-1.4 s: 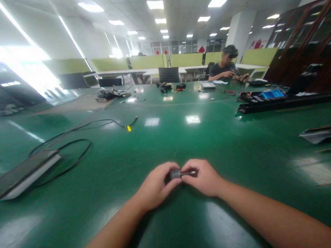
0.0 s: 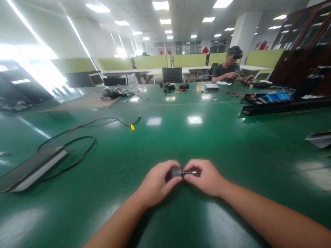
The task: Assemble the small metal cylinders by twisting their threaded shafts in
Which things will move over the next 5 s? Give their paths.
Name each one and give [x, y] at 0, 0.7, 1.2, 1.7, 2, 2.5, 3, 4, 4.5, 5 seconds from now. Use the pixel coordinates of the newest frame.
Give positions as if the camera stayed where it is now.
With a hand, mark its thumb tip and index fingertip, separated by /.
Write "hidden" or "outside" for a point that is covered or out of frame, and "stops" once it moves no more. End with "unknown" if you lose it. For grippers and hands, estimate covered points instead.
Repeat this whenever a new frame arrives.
metal cylinder with threaded shaft: [178, 172] [178, 172] [177, 171] [176, 170] [175, 169] [174, 168] [173, 168] stops
left hand: [179, 178]/[180, 168] [179, 178]/[180, 169] [177, 177]/[178, 168] [176, 176]/[177, 166] [176, 175]/[177, 166] [174, 174]/[175, 164] [173, 173]/[174, 165] stops
right hand: [186, 177]/[184, 175] [185, 176]/[185, 175] [186, 175]/[186, 174] [187, 174]/[187, 173] [187, 173]/[187, 173] stops

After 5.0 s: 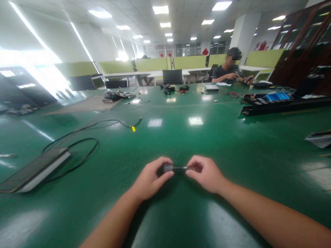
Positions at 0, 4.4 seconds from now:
right hand: [188, 172]/[188, 170] [183, 192]/[178, 184]

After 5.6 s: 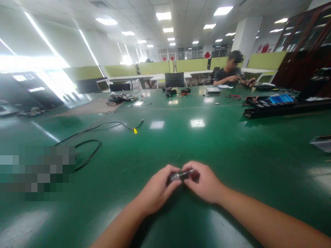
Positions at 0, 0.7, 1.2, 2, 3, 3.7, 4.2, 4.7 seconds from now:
right hand: [187, 182]/[182, 175] [186, 184]/[185, 182] [186, 183]/[187, 182] [187, 183]/[188, 182] [187, 184]/[188, 181] [187, 182]/[188, 180] [187, 181]/[188, 179] [188, 179]/[189, 177]

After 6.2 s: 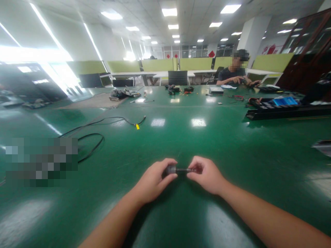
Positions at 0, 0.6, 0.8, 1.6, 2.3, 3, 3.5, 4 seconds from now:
metal cylinder with threaded shaft: [175, 169] [174, 170] [174, 169] [173, 169] [167, 162] hidden hidden [26, 228]
small metal ring: [189, 170] [190, 170] [190, 170] [190, 170] [190, 172] [187, 176] [187, 176] [182, 181]
left hand: [175, 175]/[177, 165] [175, 176]/[177, 167] [175, 175]/[177, 167] [174, 175]/[176, 167] [168, 165]/[170, 156] unknown
right hand: [189, 175]/[191, 172] [190, 174]/[191, 172] [190, 175]/[191, 172] [189, 175]/[191, 172] [188, 177]/[190, 173] [186, 182]/[187, 178] [186, 182]/[186, 178] [180, 190]/[179, 183]

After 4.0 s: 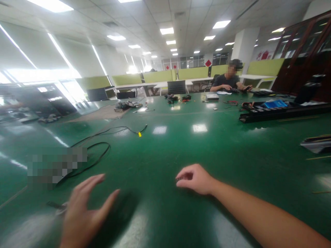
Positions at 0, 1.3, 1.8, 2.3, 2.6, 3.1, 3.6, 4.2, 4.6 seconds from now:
metal cylinder with threaded shaft: [60, 207] [60, 207] [99, 187] [120, 176] [170, 163] [174, 176] stops
right hand: [177, 186]/[177, 181] [180, 188]/[175, 185] [180, 188]/[176, 185] [180, 188]/[176, 185] [182, 173]/[181, 163] [185, 180]/[180, 170] [183, 180]/[180, 176] [183, 180]/[179, 176] [182, 177]/[180, 176]

